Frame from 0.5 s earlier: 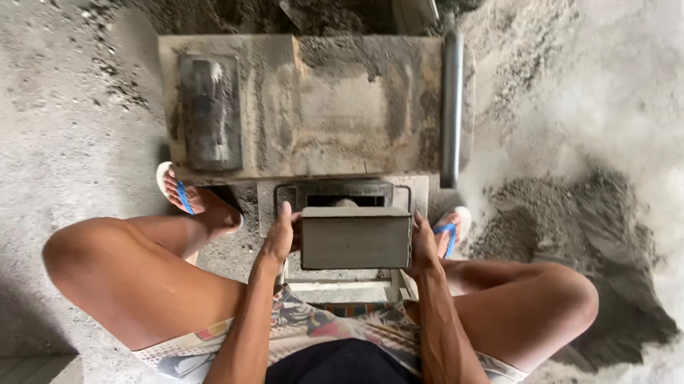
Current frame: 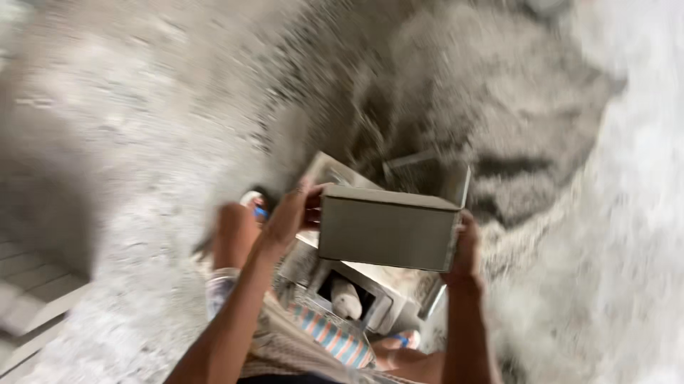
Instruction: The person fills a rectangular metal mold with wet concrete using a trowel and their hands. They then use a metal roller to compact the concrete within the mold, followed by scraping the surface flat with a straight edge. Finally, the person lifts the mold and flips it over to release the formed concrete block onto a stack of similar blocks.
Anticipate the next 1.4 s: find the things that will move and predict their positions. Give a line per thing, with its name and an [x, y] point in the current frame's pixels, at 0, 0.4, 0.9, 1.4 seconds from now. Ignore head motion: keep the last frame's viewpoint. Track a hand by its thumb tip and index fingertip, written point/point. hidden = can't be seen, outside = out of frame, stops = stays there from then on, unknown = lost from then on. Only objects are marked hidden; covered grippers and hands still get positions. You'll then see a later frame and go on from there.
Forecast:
gray concrete block: [387, 229] outside outside hidden
left hand: [309, 184]/[332, 191] outside unknown

